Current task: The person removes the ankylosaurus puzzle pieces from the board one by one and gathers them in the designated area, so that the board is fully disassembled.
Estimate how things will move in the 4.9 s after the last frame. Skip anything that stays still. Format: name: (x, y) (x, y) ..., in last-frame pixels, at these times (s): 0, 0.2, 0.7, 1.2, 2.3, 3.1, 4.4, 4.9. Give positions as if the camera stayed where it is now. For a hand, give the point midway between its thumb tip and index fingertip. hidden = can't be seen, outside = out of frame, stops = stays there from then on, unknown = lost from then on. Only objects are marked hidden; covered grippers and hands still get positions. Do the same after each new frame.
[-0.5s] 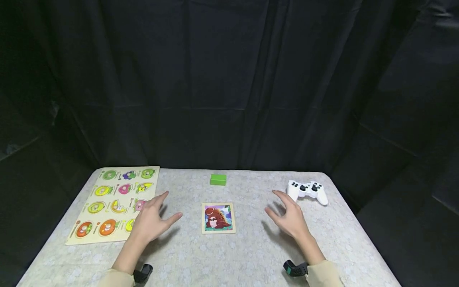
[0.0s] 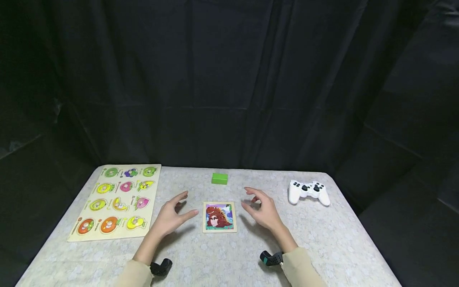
left hand: (203, 198) (209, 200) (215, 210) (215, 212) stops
right hand: (252, 194) (242, 194) (231, 197) (225, 201) (219, 204) stops

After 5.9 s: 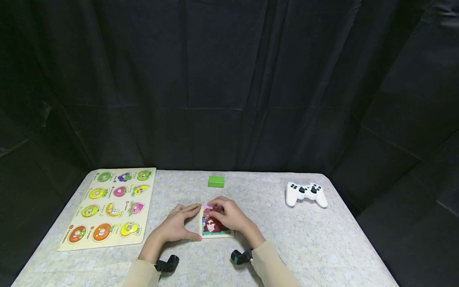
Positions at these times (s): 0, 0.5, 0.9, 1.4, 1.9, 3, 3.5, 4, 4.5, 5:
pink and red dinosaur head puzzle piece: (209, 209) (224, 205) (239, 208) stops
right hand: (217, 206) (233, 201) (248, 203) (249, 205) (249, 205) (249, 199) (231, 203) (219, 207) stops

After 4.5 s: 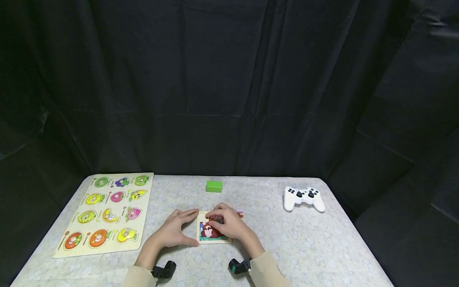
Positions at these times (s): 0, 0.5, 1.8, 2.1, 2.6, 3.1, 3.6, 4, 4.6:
lilac and orange puzzle piece: (214, 218) (213, 218) (214, 217) (213, 217) (213, 217) (210, 216) (209, 215) (214, 211) (239, 207)
right hand: (217, 215) (217, 215) (217, 215) (221, 213) (219, 212) (218, 212) (217, 210) (221, 208) (247, 204)

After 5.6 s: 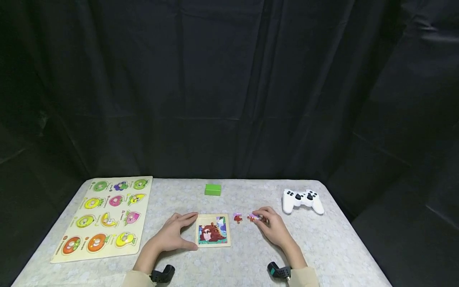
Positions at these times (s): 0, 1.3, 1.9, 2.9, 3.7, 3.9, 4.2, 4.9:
right hand: (260, 213) (260, 213) (238, 204) (226, 220) (227, 217) (229, 217) stops

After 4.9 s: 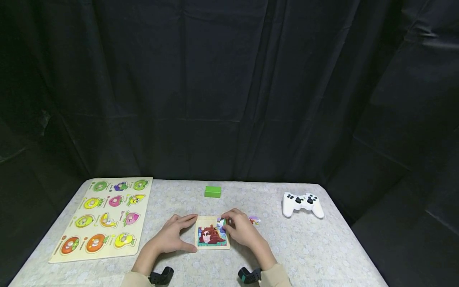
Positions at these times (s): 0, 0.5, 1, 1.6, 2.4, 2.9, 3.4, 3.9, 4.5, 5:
white and green corner puzzle piece: (221, 223) (222, 220) (238, 215) (269, 218) stops
right hand: (231, 217) (232, 213) (247, 209) (277, 212) (278, 216) (277, 215) (278, 215) (278, 214) (238, 207) (212, 220)

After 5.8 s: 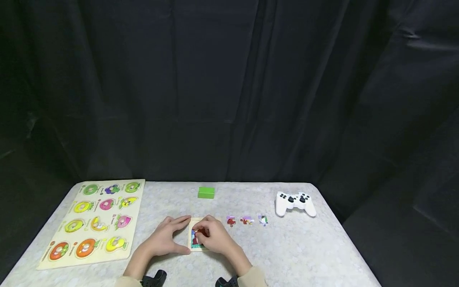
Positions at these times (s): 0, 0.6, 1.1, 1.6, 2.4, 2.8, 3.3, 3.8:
blue, red and white puzzle piece: (195, 235) (196, 234) (197, 233) (197, 232) (197, 233) (197, 232) (196, 227) (224, 213)
right hand: (205, 227) (206, 227) (206, 227) (207, 227) (206, 227) (206, 226) (206, 221) (231, 209)

